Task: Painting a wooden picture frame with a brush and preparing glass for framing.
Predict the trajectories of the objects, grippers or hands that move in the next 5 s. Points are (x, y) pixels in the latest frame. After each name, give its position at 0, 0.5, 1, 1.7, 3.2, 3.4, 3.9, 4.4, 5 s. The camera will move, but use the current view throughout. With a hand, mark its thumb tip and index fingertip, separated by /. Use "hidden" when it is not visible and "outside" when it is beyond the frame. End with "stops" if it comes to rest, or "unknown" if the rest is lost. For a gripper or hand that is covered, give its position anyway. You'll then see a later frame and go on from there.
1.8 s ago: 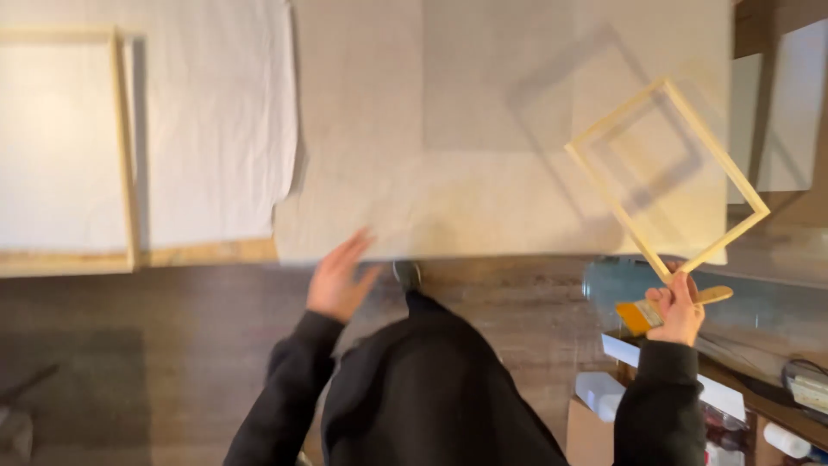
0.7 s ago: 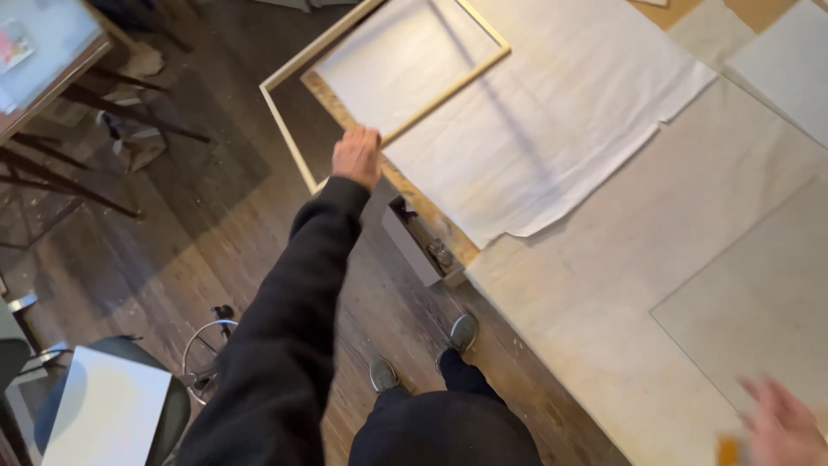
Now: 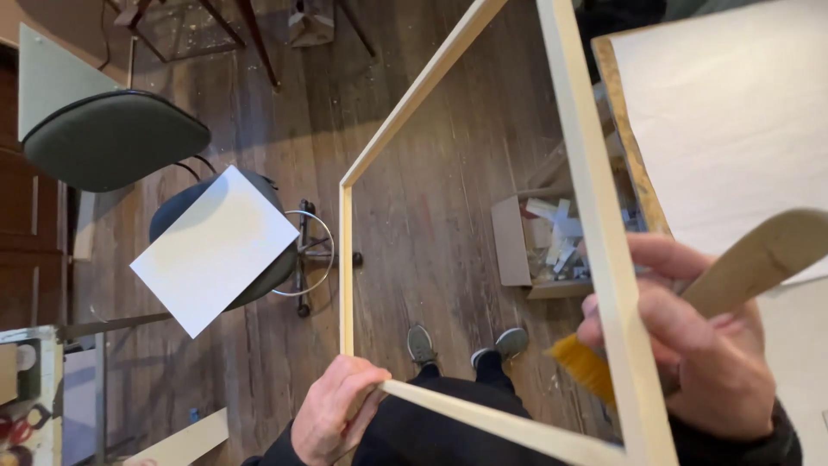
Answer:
large wooden picture frame: (485, 220) (291, 300) (311, 318) (319, 320) (262, 229) (303, 220) (411, 290) (372, 264) (382, 258)
flat brush with yellow bristles and wooden handle: (686, 317) (433, 353) (520, 312) (478, 296) (526, 264) (547, 243) (507, 232) (470, 221) (483, 215)
left hand: (384, 393)/(387, 376) (348, 424)/(323, 357) (374, 340)/(351, 361) (365, 364)/(336, 377) (50, 312)/(92, 313) (148, 280)/(92, 265) (453, 276)/(416, 258) (427, 250)/(400, 239) (409, 245)/(365, 240)
right hand: (643, 301)/(613, 245) (392, 349)/(387, 310) (552, 286)/(521, 281) (501, 275)/(485, 282) (522, 241)/(517, 218) (523, 228)/(517, 212) (458, 246)/(451, 241) (494, 184)/(474, 194) (514, 186)/(495, 191)

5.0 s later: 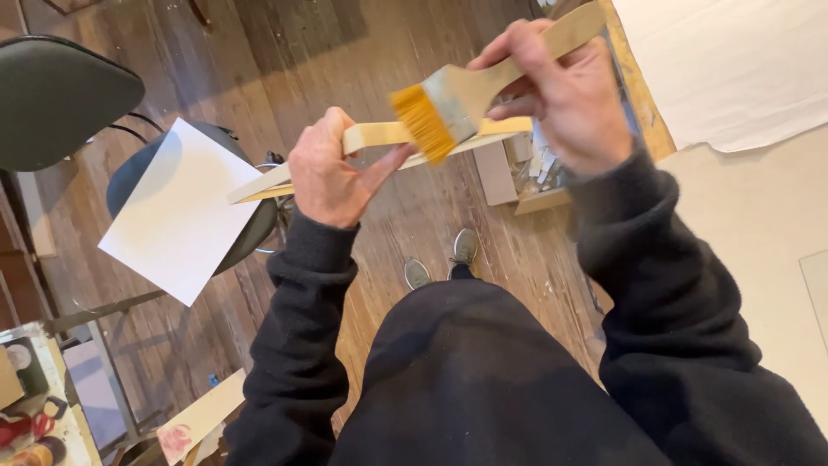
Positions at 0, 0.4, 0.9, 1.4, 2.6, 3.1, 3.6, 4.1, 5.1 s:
large wooden picture frame: (386, 153) (376, 152) (357, 153) (363, 149) (371, 112) (376, 106) (343, 103) (379, 190) (453, 114)
flat brush with yellow bristles and wooden handle: (489, 85) (599, 74) (666, 96) (528, 150) (564, 142) (490, 179) (559, 174) (473, 98) (365, 78)
left hand: (406, 145)/(358, 146) (419, 151)/(358, 155) (305, 152)/(248, 161) (200, 125)/(174, 110) (303, 136)/(316, 113) (310, 149)/(321, 122) (356, 149)/(365, 124) (344, 182)/(314, 140) (289, 150)/(261, 92)
right hand: (523, 40)/(500, 54) (585, 57)/(584, 72) (682, 60)/(662, 87) (464, 168)/(469, 148) (582, 117)/(566, 136) (545, 133)/(505, 154) (556, 158)/(542, 169) (430, 97)/(423, 75) (414, 70)/(381, 58)

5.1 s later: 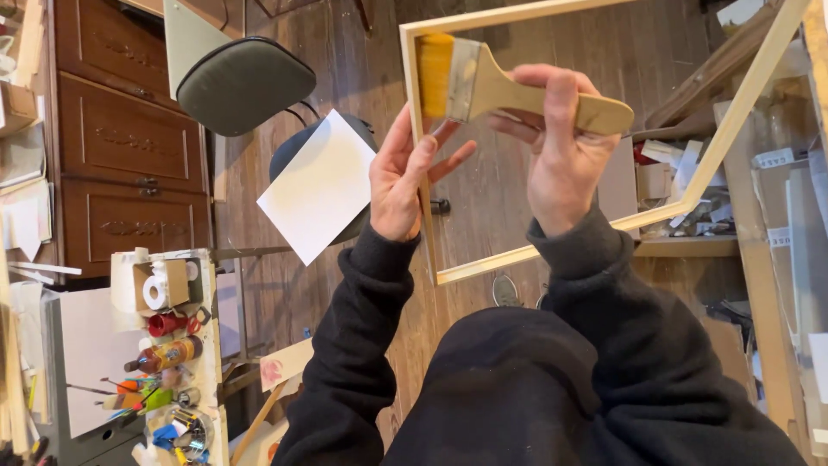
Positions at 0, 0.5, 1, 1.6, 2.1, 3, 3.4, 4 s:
large wooden picture frame: (589, 136) (592, 109) (569, 111) (561, 117) (565, 123) (585, 104) (605, 128) (607, 129)
flat brush with yellow bristles and wooden handle: (511, 93) (515, 102) (535, 184) (483, 242) (486, 230) (515, 146) (508, 106) (503, 72)
left hand: (427, 147)/(416, 95) (420, 126)/(411, 64) (426, 118)/(412, 57) (432, 119)/(418, 63) (440, 126)/(426, 71) (437, 137)/(421, 79) (441, 151)/(430, 95) (431, 157)/(422, 101)
right hand: (560, 92)/(530, 77) (551, 110)/(526, 101) (556, 174)/(533, 179) (480, 221)/(474, 240) (489, 204)/(479, 223) (531, 146)/(519, 132) (510, 119)/(511, 95) (518, 123)/(507, 114)

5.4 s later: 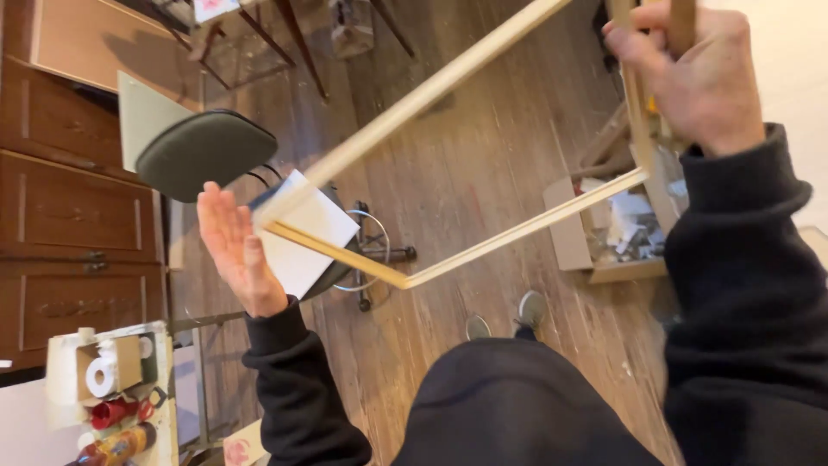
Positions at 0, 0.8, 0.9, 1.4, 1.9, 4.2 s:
large wooden picture frame: (479, 149) (554, 163) (565, 167) (540, 159) (521, 162) (517, 171)
flat brush with yellow bristles and wooden handle: (675, 45) (580, 197) (543, 191) (488, 203) (505, 236) (626, 136)
left hand: (263, 238)/(214, 190) (384, 136)/(397, 111) (382, 143)/(394, 119) (368, 155)/(378, 131) (354, 155)/(360, 124) (329, 175)/(353, 148)
right hand: (608, 38)/(609, 37) (584, 175)/(566, 163) (546, 180)/(539, 166) (485, 201)/(480, 197) (502, 233)/(492, 227) (657, 128)/(620, 126)

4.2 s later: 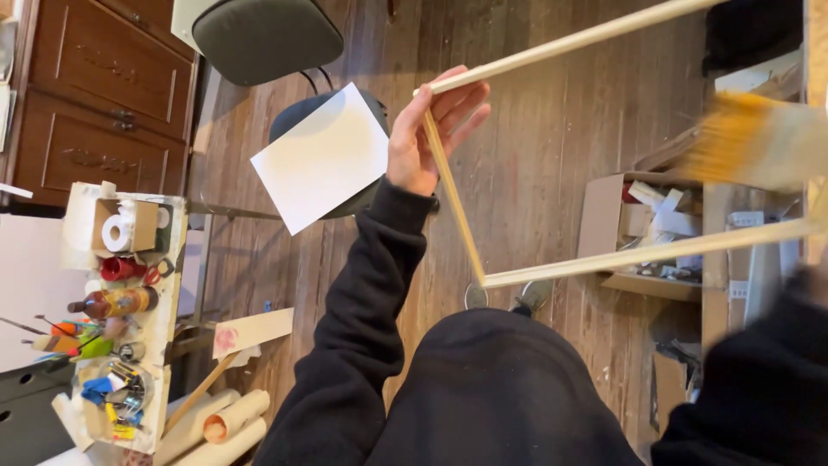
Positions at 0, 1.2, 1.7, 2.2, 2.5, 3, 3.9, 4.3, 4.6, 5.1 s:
large wooden picture frame: (634, 149) (643, 150) (628, 138) (629, 140) (614, 138) (620, 142) (625, 129) (652, 119) (674, 129) (657, 129)
flat brush with yellow bristles and wooden handle: (776, 145) (552, 183) (535, 222) (558, 232) (562, 254) (546, 230) (540, 167) (707, 53) (541, 149) (763, 0)
left hand: (424, 92)/(458, 70) (435, 96)/(476, 70) (419, 93)/(457, 61) (416, 92)/(446, 56) (409, 96)/(441, 62) (420, 99)/(459, 68) (427, 123)/(458, 82) (421, 127)/(452, 85) (429, 125)/(462, 84) (397, 153)/(427, 112)
right hand: (825, 146)/(772, 132) (554, 166)/(541, 179) (546, 216)/(524, 212) (563, 237)/(550, 221) (559, 235)/(555, 254) (544, 234)/(532, 218) (568, 162)/(549, 150) (739, 82)/(738, 44) (570, 141)/(546, 127) (803, 11)/outside

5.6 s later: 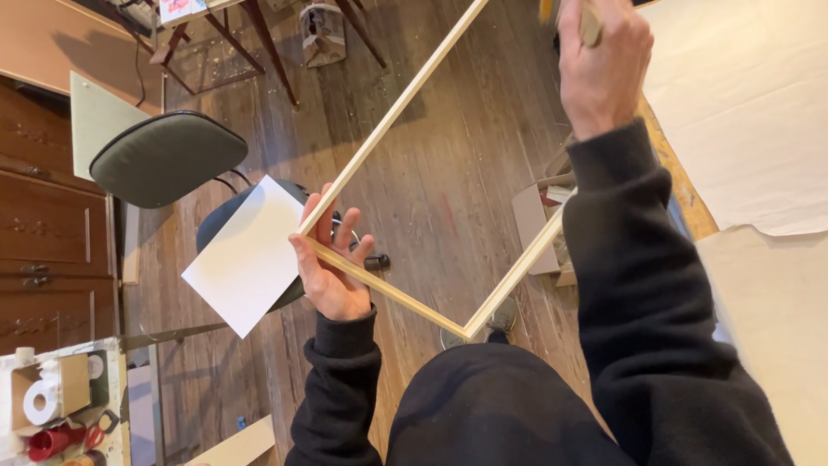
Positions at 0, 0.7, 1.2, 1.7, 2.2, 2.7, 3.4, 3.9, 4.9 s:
large wooden picture frame: (485, 155) (451, 157) (445, 147) (449, 110) (479, 161) (513, 164) (493, 159) (475, 184) (467, 177)
flat brush with yellow bristles and wooden handle: (576, 18) (653, 52) outside (546, 50) (501, 106) (455, 165) (446, 202) (492, 284) (483, 185)
left hand: (289, 243)/(309, 199) (241, 270)/(256, 230) (270, 289)/(280, 243) (281, 252)/(275, 187) (343, 128)/(365, 95) (338, 138)/(373, 102) (305, 137)/(339, 95) (284, 147)/(297, 132) (357, 171)/(365, 132)
right hand: outside/(572, 19) (620, 44)/(626, 29) outside outside (536, 115)/(530, 65) (480, 169)/(460, 160) (462, 199)/(446, 199) (493, 276)/(488, 282) (514, 198)/(494, 185)

